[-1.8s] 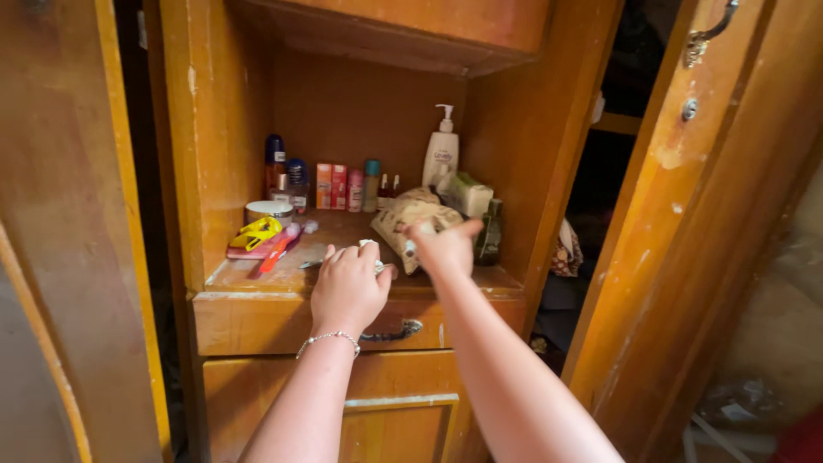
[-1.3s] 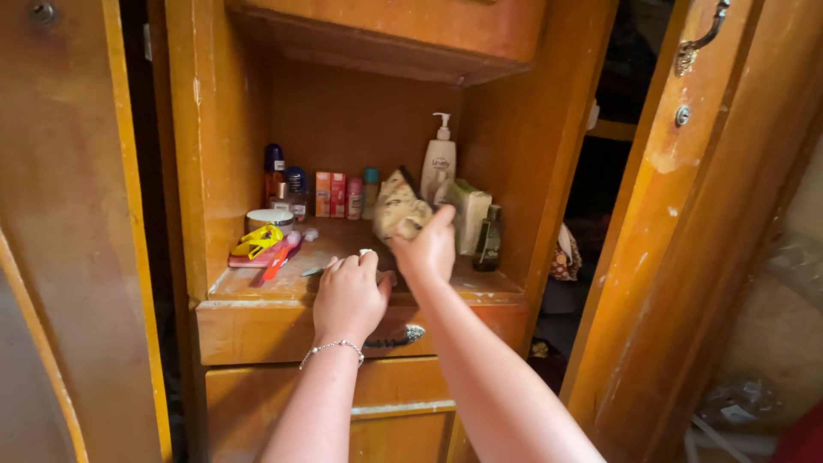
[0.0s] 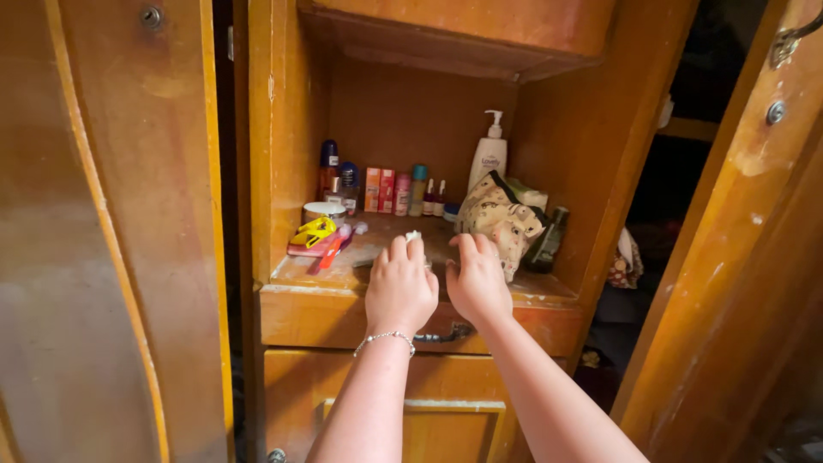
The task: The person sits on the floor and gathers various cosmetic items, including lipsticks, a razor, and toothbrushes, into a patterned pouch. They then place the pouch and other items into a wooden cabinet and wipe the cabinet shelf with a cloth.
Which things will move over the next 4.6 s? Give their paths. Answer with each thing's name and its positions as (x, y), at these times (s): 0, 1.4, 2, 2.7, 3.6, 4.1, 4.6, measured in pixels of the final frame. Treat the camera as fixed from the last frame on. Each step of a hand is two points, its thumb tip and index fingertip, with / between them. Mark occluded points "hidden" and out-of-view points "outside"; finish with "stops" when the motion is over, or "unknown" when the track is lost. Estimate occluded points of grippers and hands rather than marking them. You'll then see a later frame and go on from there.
crumpled white wipe: (413, 240) (435, 252) (441, 250) (441, 252) (443, 253) (445, 249) (445, 246)
left hand: (424, 270)/(416, 240) (430, 265)/(421, 243) (438, 263)/(425, 230) (440, 264)/(425, 214) (442, 261)/(436, 214) (445, 261)/(438, 245) (443, 257)/(436, 232)
right hand: (451, 263)/(454, 239) (442, 264)/(453, 253) (449, 262)/(453, 245) (445, 263)/(458, 212) (444, 256)/(444, 222) (451, 259)/(450, 255) (451, 251)/(453, 233)

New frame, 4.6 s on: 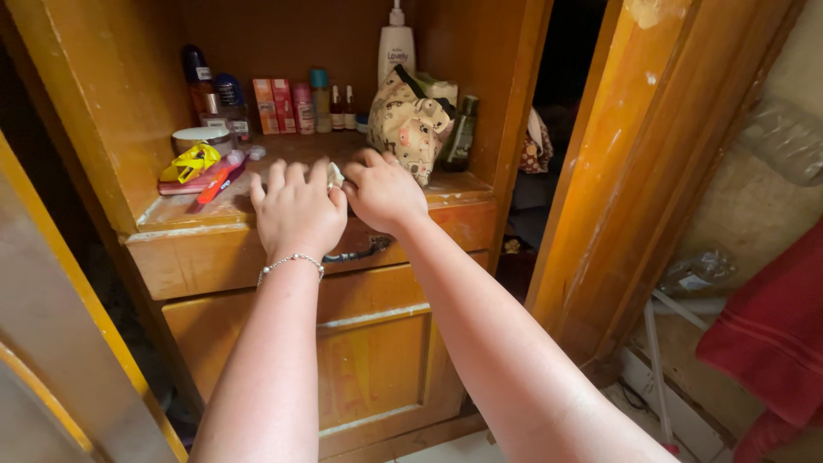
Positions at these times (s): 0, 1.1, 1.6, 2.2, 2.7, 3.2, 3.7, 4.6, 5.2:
beige patterned zip pouch: (410, 125) (410, 125) (410, 125) (410, 125) (410, 125) (410, 125) (410, 125) (364, 117) (393, 125)
crumpled white wipe: (334, 175) (332, 179) (333, 179) (311, 179) hidden hidden hidden (315, 191) (320, 185)
yellow bow hair clip: (192, 162) (192, 162) (192, 162) (192, 162) (192, 162) (191, 132) (187, 176) (171, 179) (171, 179)
left hand: (333, 188)/(321, 160) (331, 195)/(320, 183) (333, 189)/(319, 164) (315, 189)/(303, 192) (332, 215)/(310, 167) (332, 204)/(315, 172) (331, 208)/(311, 166) (326, 206)/(315, 184) (334, 198)/(316, 169)
right hand: (342, 180)/(341, 158) (346, 190)/(346, 165) (344, 185)/(348, 182) (334, 183)/(338, 179) (163, 144)/(206, 144) (191, 120)/(197, 123) (182, 153)/(204, 145) (366, 166)/(365, 124) (385, 160)/(405, 104)

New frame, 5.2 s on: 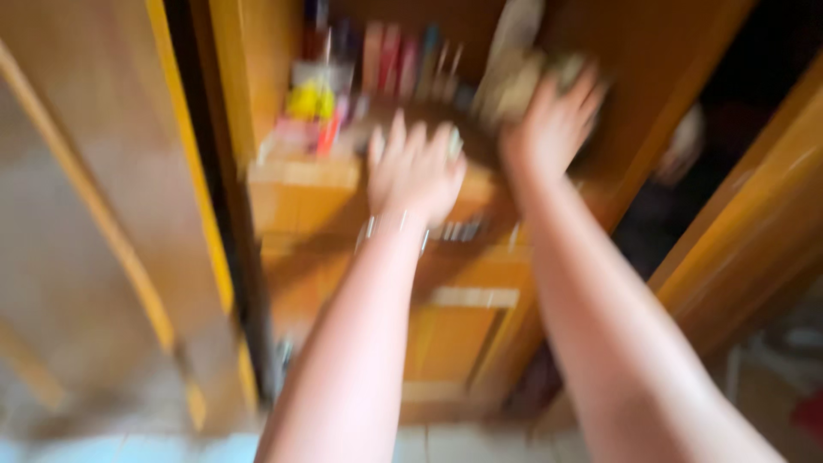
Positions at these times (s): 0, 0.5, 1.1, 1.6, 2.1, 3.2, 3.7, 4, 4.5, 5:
beige patterned zip pouch: (517, 90) (513, 86) (508, 81) (528, 97) (509, 108) (498, 108) (487, 109) (500, 137) stops
crumpled white wipe: (454, 141) (450, 144) (444, 147) (461, 160) (452, 172) (419, 167) stops

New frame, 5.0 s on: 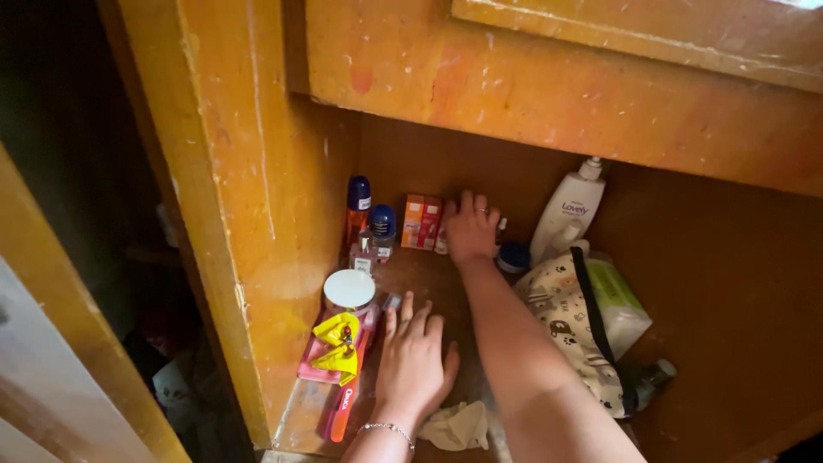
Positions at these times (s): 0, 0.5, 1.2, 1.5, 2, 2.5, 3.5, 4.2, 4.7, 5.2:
tall amber bottle with navy cap: (358, 210) (358, 210) (353, 198) (361, 186) (378, 176) (380, 182) (390, 186) stops
small clear perfume bottle: (364, 257) (364, 257) (364, 257) (364, 257) (364, 257) (364, 257) (363, 249) (398, 253) (398, 235) (386, 225)
left hand: (453, 344)/(437, 321) (446, 342)/(431, 323) (449, 348)/(434, 304) (447, 347)/(429, 303) (444, 344)/(429, 314) (443, 344)/(427, 320) (451, 339)/(433, 309) (422, 325)/(419, 301) (430, 319)/(426, 296) (429, 315)/(423, 296)
right hand: (455, 221)/(455, 210) (393, 243)/(400, 225) (354, 202)/(359, 178) (362, 187)/(377, 172) (379, 169)/(391, 158) (380, 180)/(396, 176) (383, 242)/(380, 228) (404, 249)/(404, 235) (410, 237)/(407, 221) (398, 236)/(404, 229)

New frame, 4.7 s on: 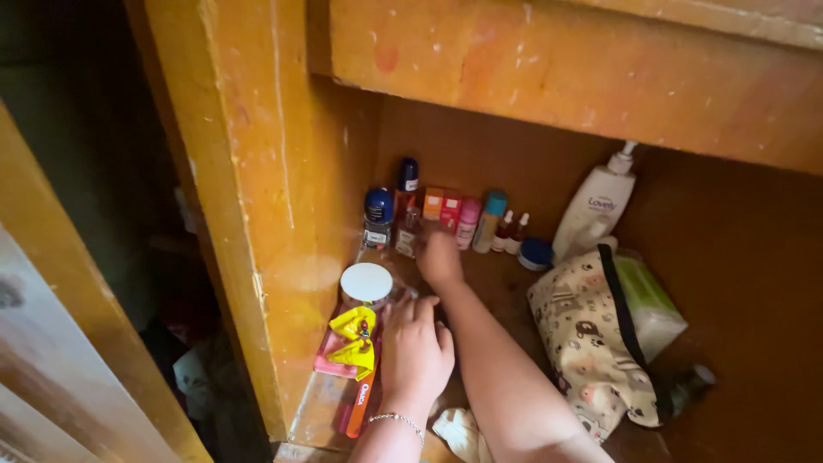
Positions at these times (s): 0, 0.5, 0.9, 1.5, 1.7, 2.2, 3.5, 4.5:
round jar with white lid: (366, 287) (366, 287) (366, 287) (356, 285) (357, 273) (389, 232) (365, 272) (355, 269)
left hand: (437, 324)/(433, 300) (435, 320)/(430, 300) (434, 322)/(429, 302) (434, 326)/(426, 328) (435, 327)/(427, 328) (443, 316)/(434, 323) (370, 338)/(349, 329) (443, 284)/(445, 269)
right hand: (422, 238)/(419, 222) (410, 237)/(415, 229) (400, 244)/(402, 237) (372, 304)/(356, 259) (366, 296)/(355, 254) (387, 254)/(386, 216) (351, 254)/(370, 235) (438, 224)/(451, 216)

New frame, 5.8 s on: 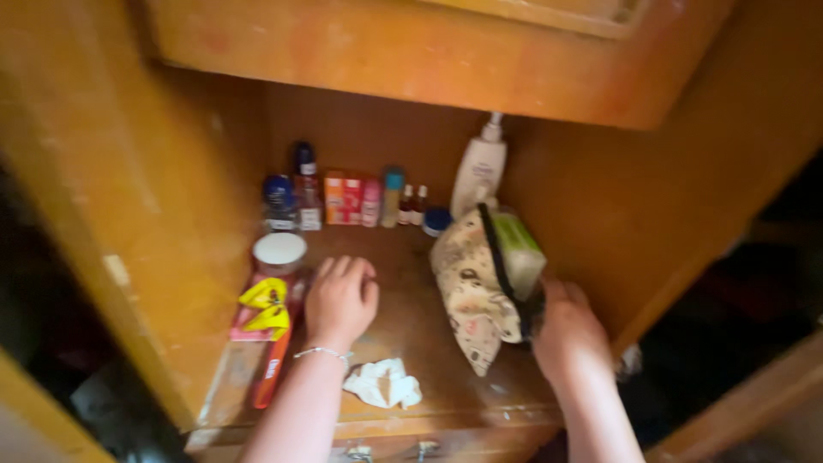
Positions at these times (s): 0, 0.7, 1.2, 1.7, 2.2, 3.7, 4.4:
crumpled white wipe: (383, 383) (383, 383) (383, 383) (367, 390) hidden hidden (373, 249)
left hand: (368, 281)/(367, 277) (372, 287)/(369, 286) (368, 284)/(366, 283) (352, 274)/(355, 269) (380, 286)/(381, 282) (374, 287)/(367, 292) (368, 261)/(365, 265)
right hand: (544, 316)/(549, 275) (553, 314)/(542, 289) (541, 310)/(541, 278) (374, 402)/(364, 388) (406, 319)/(397, 308) (355, 291)/(354, 264) (390, 273)/(383, 255)

